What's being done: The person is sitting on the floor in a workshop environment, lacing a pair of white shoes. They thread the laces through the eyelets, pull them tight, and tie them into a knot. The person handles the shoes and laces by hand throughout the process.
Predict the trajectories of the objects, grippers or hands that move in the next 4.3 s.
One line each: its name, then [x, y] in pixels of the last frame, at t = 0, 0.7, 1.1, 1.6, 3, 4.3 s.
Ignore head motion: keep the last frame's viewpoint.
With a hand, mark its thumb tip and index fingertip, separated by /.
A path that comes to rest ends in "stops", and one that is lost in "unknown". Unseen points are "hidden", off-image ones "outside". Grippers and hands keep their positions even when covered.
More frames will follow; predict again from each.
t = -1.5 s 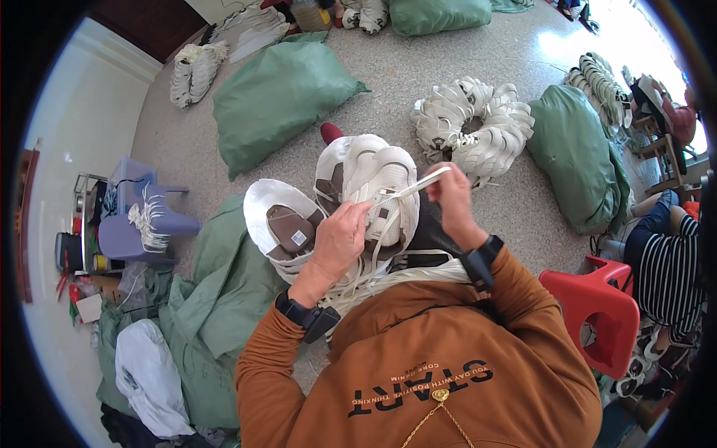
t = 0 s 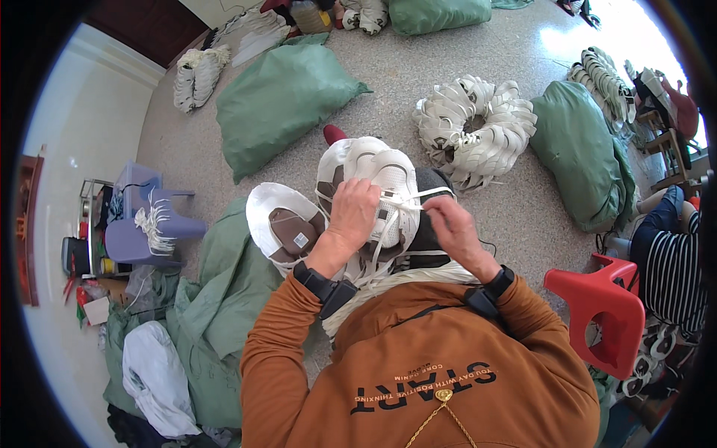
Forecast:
white shoe upper: [384, 200] [378, 201] [378, 198] [400, 200] [386, 205] [388, 207]
white shoelace: [403, 203] [380, 197] [375, 196] [443, 212] [393, 211] [405, 214]
left hand: [372, 198]/[372, 198] [370, 207]/[370, 199] [368, 200]/[368, 194] [385, 204]/[384, 182] [378, 219]/[366, 208] [384, 233]/[383, 225]
right hand: [433, 213]/[428, 206] [390, 211]/[391, 205] [375, 208]/[384, 202] [558, 259]/[561, 262] [415, 225]/[425, 226] [454, 219]/[440, 229]

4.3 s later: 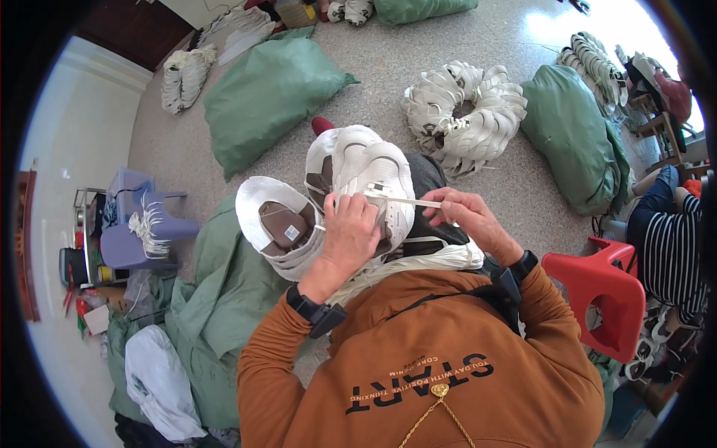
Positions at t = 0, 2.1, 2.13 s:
left hand: [374, 221]/[372, 213] [365, 206]/[363, 201] [365, 205]/[362, 201]
right hand: [444, 203]/[431, 214] [407, 208]/[407, 199] [406, 207]/[406, 199]

